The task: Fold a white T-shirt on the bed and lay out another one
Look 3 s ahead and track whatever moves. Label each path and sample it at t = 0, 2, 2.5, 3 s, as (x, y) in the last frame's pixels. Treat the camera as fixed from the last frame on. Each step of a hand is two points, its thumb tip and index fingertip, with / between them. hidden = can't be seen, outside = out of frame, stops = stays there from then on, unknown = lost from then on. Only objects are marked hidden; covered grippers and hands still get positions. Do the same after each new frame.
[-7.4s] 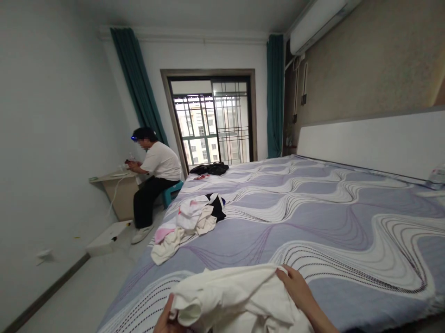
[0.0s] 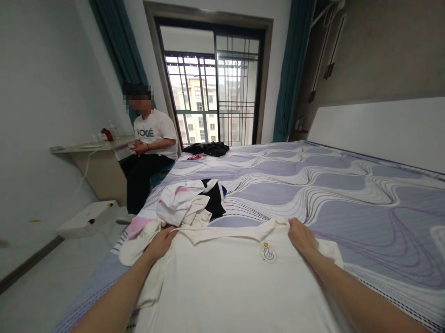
white T-shirt with small chest logo: (233, 285) outside outside (245, 327)

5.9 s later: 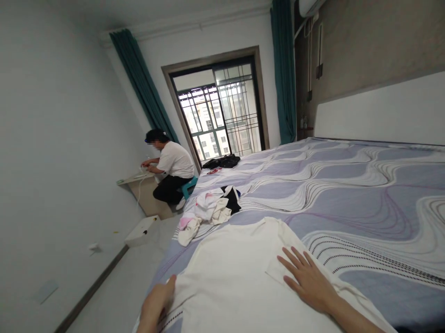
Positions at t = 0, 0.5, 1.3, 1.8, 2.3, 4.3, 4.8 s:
white T-shirt with small chest logo: (240, 282) (265, 287) (260, 276) (255, 274) (255, 274) hidden (260, 298)
left hand: (174, 275)/(168, 294) (212, 316)/(215, 276) (234, 275)/(232, 257) (223, 261)/(217, 250) (236, 263)/(237, 245) unknown

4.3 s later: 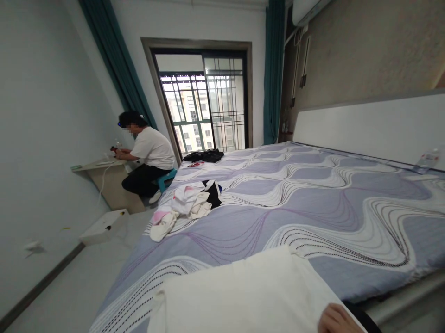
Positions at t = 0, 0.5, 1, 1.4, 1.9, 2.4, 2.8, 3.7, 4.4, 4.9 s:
white T-shirt with small chest logo: hidden (236, 290) (236, 282) (230, 256) (224, 241) (227, 244) (228, 248) (232, 265) stops

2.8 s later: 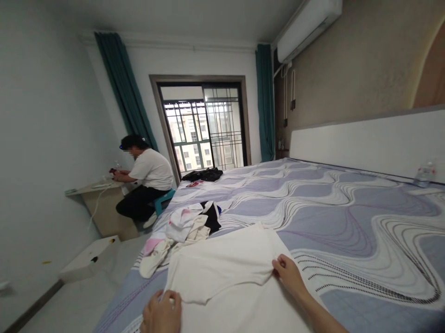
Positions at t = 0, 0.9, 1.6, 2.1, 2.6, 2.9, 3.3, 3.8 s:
white T-shirt with small chest logo: (229, 285) (235, 307) (235, 306) (234, 304) (232, 300) (234, 303) outside outside
right hand: (274, 259)/(280, 267) (313, 331)/(312, 331) (320, 313)/(309, 292) (243, 305)/(239, 277) (275, 245)/(277, 233) (277, 241)/(276, 241) (348, 319)/(340, 318) outside/(261, 319)

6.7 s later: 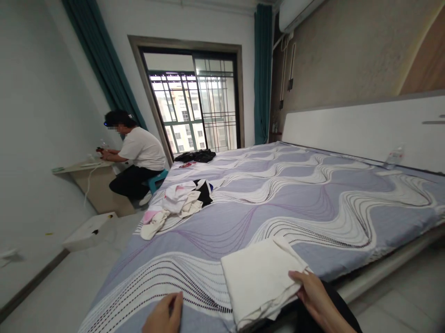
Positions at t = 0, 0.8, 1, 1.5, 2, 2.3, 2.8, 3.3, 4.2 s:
white T-shirt with small chest logo: (263, 279) (230, 286) (233, 283) (237, 281) (238, 281) (238, 281) (240, 280) stops
right hand: (289, 272)/(287, 265) (253, 260)/(257, 266) (253, 262)/(255, 262) (266, 255)/(265, 260) (231, 275)/(232, 252) (260, 247)/(263, 234) (260, 240)/(258, 242) (257, 233)/(256, 236) (275, 255)/(270, 241)

